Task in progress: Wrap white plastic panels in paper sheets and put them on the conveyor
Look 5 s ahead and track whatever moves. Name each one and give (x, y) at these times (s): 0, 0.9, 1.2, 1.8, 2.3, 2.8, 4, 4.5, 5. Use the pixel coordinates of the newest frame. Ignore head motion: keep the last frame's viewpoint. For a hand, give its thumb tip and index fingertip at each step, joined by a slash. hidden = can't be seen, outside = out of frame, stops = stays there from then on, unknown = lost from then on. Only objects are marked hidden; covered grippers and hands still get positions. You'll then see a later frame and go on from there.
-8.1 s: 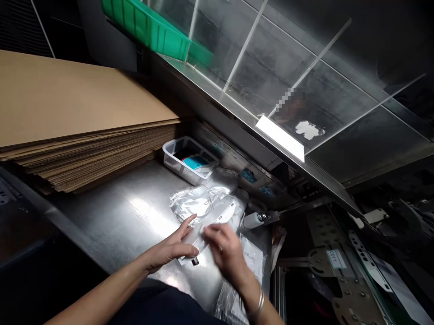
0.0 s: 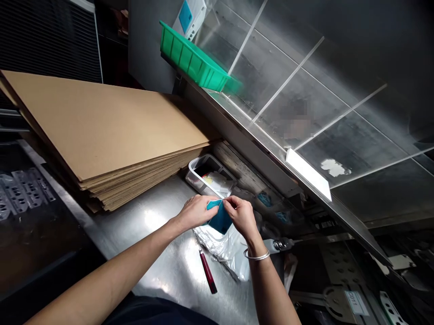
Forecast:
teal label card: (216, 215) (217, 223) (212, 221) (190, 205) (201, 201) (213, 222) (239, 217) (246, 221) (265, 267)
teal label card: hidden hidden hidden hidden (205, 194) (213, 212) (229, 233) stops
small stack of teal label cards: (222, 219) (227, 223) (231, 214) (229, 191) (220, 184) stops
left hand: (218, 207)/(222, 206) (219, 207)/(218, 214) (219, 203)/(220, 209) (184, 188)/(187, 192) (196, 191)/(197, 193) (210, 208)/(210, 213) (241, 216)/(237, 219) (249, 219)/(247, 221) (265, 247)/(260, 263)
right hand: (226, 202)/(223, 206) (222, 204)/(224, 211) (230, 199)/(231, 204) (237, 177)/(236, 187) (217, 202)/(212, 206) (222, 225)/(222, 228) (288, 212)/(290, 214) (301, 210)/(299, 213) (262, 256)/(262, 260)

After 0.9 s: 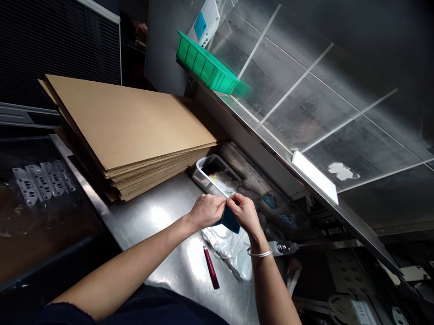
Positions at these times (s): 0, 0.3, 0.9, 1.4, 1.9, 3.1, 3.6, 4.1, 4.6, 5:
teal label card: (222, 217) (218, 215) (197, 199) (207, 197) (217, 218) (243, 215) (250, 219) (268, 262) outside hidden
teal label card: hidden hidden hidden (211, 191) (218, 209) (233, 231) (233, 231) (233, 231) (233, 231) hidden
small stack of teal label cards: (231, 219) (235, 211) (234, 190) (225, 183) (225, 183) (225, 183) (225, 183) (225, 183) hidden hidden
left hand: (225, 202)/(223, 209) (225, 198)/(225, 204) (193, 182)/(195, 187) (203, 186)/(203, 188) (216, 204)/(216, 210) (246, 213)/(242, 217) (253, 217)/(251, 219) (268, 243)/(263, 259) outside outside
right hand: (228, 199)/(229, 207) (235, 194)/(236, 200) (242, 176)/(241, 186) (223, 198)/(218, 202) (226, 221)/(226, 224) (293, 214)/(295, 217) (306, 212)/(303, 214) (265, 252)/(265, 256) outside unknown

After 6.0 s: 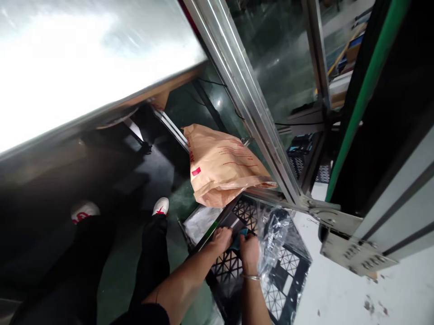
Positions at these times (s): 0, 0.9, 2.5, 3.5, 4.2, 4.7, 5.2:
teal label card: (239, 237) (236, 227) (226, 225) (231, 253) (232, 250) (233, 255) (235, 245)
left hand: (236, 238)/(233, 234) (234, 228)/(231, 226) (218, 224)/(220, 227) (232, 255)/(233, 255) (232, 256)/(232, 252) (231, 257)/(231, 251) unknown

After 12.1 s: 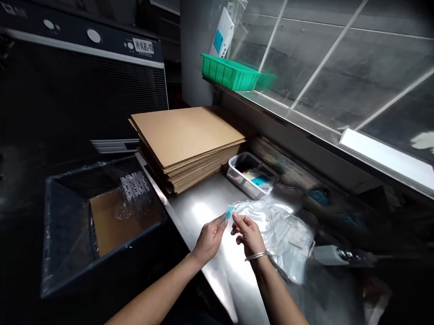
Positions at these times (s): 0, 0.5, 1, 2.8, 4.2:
teal label card: (229, 213) (163, 260) (138, 297) (217, 207) (217, 207)
left hand: (226, 225)/(232, 216) (148, 257)/(165, 246) (132, 319)/(139, 318) (237, 194)/(240, 195) (245, 166)/(240, 168)
right hand: (235, 215)/(233, 223) (156, 272)/(156, 271) outside/(123, 314) (253, 170)/(252, 166) (257, 177)/(258, 175)

